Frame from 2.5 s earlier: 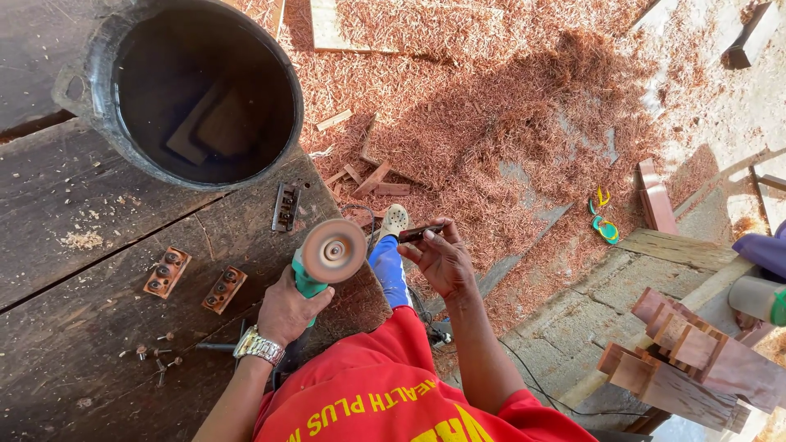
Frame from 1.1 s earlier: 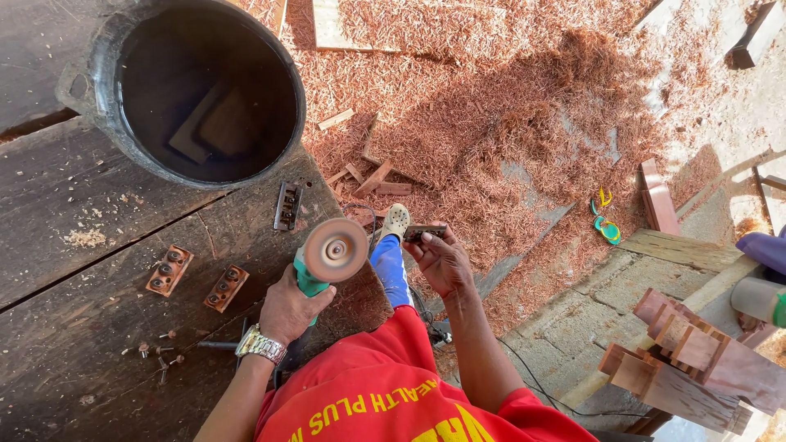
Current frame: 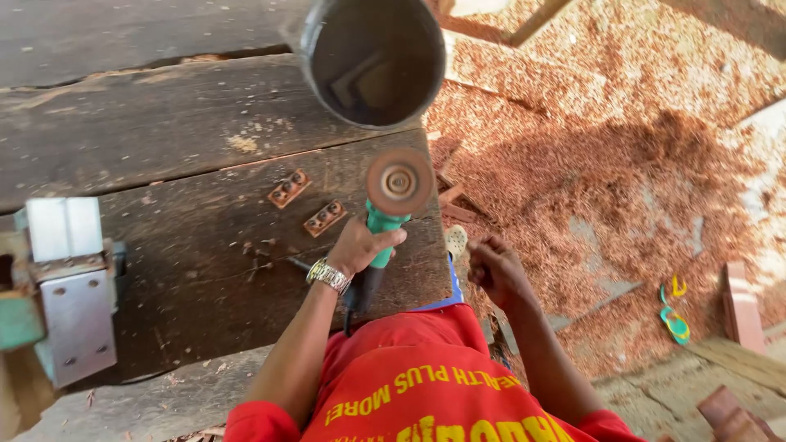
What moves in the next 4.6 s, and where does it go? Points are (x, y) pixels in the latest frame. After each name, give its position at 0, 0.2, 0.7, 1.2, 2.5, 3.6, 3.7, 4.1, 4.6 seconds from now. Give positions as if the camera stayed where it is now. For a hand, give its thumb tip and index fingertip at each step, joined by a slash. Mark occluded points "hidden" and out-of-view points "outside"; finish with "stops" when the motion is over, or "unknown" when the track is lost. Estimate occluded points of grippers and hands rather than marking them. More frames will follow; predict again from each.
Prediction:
green angle grinder: (383, 227) (347, 222) (289, 250) (298, 243) (188, 197) (193, 152) (185, 147) (180, 142) (180, 142)
metal planer blade in holder: (476, 260) (431, 296) (382, 325) (383, 320) (508, 238) hidden hidden hidden (546, 15)
left hand: (402, 239)/(396, 228) (363, 232)/(364, 220) (288, 259)/(303, 248) (307, 259)/(316, 243) (209, 204)/(188, 200) (220, 147)/(177, 134) (211, 141)/(155, 124) (320, 49)/(316, 31) (389, 37)/(387, 42)
right hand: (477, 240)/(480, 243) (410, 301)/(412, 293) (358, 343)/(360, 322) (364, 335)/(367, 320) (506, 226)/(507, 218) (425, 28)/(419, 31) (416, 22)/(412, 27) outside/(400, 4) outside

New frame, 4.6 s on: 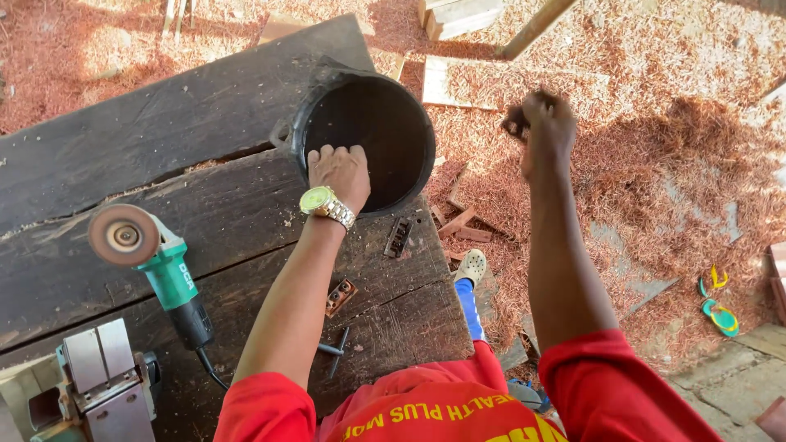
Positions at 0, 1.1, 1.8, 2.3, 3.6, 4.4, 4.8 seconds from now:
metal planer blade in holder: (516, 119) (510, 254) (519, 252) (527, 252) (475, 260) (476, 256) (493, 277)
dark rectangular sharpening stone: hidden hidden (359, 138) (364, 117) (438, 262) (450, 259) (440, 249)
left hand: (353, 164)/(353, 165) (350, 163)/(356, 142) (353, 141)/(358, 143) (366, 133)/(350, 110) (446, 302)/(427, 256) (453, 284)/(431, 261) (382, 199)/(379, 200)
right hand: (529, 97)/(532, 93) (511, 246)/(509, 238) (526, 251)/(526, 242) (530, 249)/(533, 239) (483, 261)/(481, 253) (483, 253)/(480, 246) (501, 276)/(496, 268)

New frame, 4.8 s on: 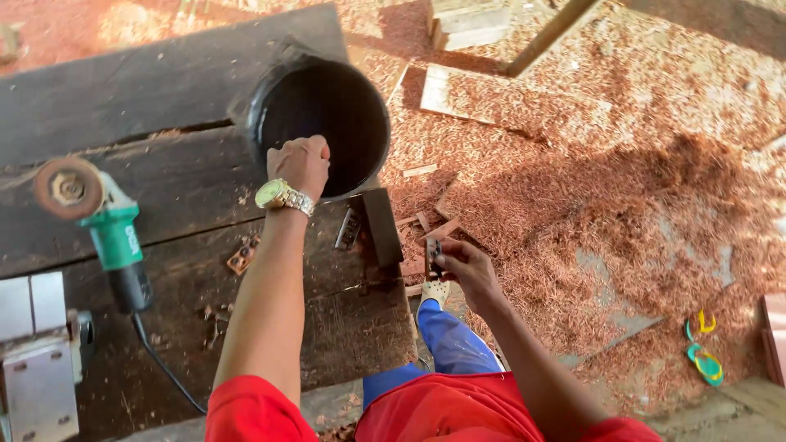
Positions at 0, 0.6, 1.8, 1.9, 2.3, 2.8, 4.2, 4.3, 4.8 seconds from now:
metal planer blade in holder: (434, 258) (446, 243) (394, 229) (393, 231) (390, 228) (390, 224) (394, 227) (388, 196) (392, 206)
left hand: (325, 162)/(322, 162) (388, 209)/(386, 221) (378, 282)/(372, 260) (377, 287)/(371, 265) (375, 287)/(371, 261) stops
right hand: (441, 257)/(439, 250) (452, 242)/(452, 234) (399, 228)/(402, 220) (397, 228)/(401, 220) (392, 237)/(388, 209) (388, 233)/(385, 201) (395, 232)/(392, 208) (388, 208)/(386, 183) (389, 209)/(389, 185)

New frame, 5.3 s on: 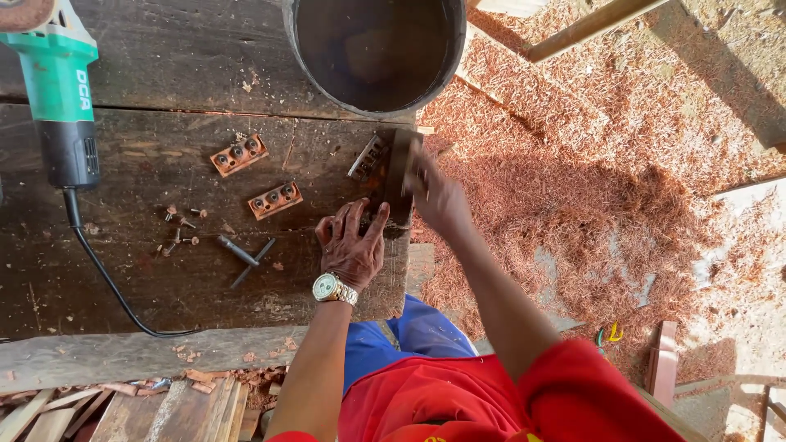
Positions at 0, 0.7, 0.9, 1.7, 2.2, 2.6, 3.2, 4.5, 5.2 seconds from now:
metal planer blade in holder: (414, 169) (417, 164) (413, 181) (417, 147) (413, 176) (418, 139) (411, 216) (410, 201) (420, 144)
right hand: (412, 179)/(419, 147) (415, 173)/(421, 141) (412, 188)/(415, 158) (409, 156)/(416, 124) (412, 180)/(416, 150) (414, 156)/(421, 126) (410, 214)/(414, 180) (408, 205)/(415, 175) (417, 149)/(425, 124)

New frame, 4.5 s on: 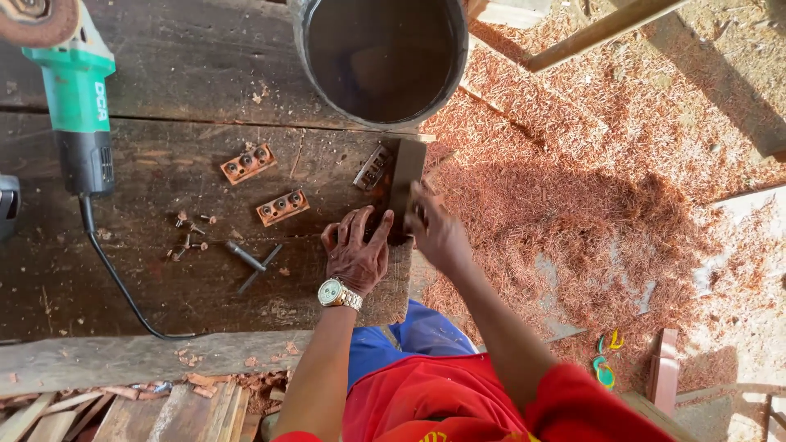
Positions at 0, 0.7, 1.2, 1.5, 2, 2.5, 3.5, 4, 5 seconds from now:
metal planer blade in holder: (415, 209) (424, 154) (422, 144) (414, 206) (417, 182) (419, 166) (417, 153) (417, 173) (415, 213)
right hand: (413, 213)/(419, 183) (421, 158)/(428, 134) (419, 159)/(429, 134) (409, 200)/(415, 167) (414, 189)/(419, 166) (415, 170)/(425, 148) (414, 157)/(424, 131) (413, 174)/(423, 151) (409, 221)/(419, 189)

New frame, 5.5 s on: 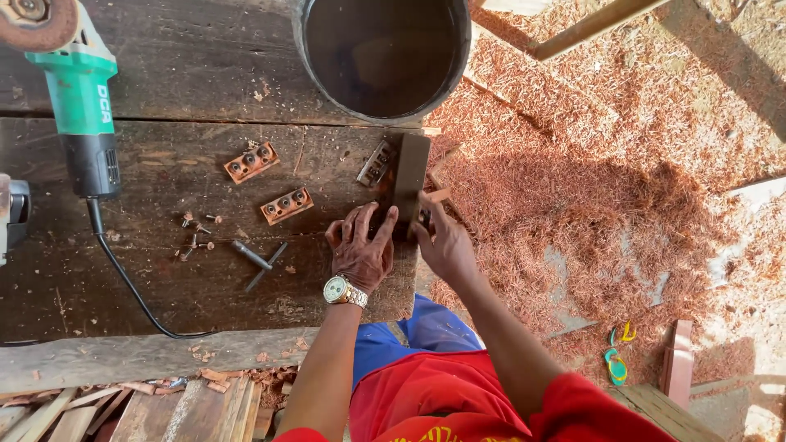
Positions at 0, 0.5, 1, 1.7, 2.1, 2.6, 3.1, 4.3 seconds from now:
metal planer blade in holder: (421, 216) (421, 216) (425, 152) (427, 142) (428, 164) (427, 155) (426, 145) (417, 229)
right hand: (416, 213)/(426, 185) (415, 214)/(425, 184) (415, 170)/(428, 127) (415, 158)/(428, 116) (418, 173)/(431, 136) (417, 170)/(429, 128) (420, 170)/(430, 131) (410, 230)/(417, 192)

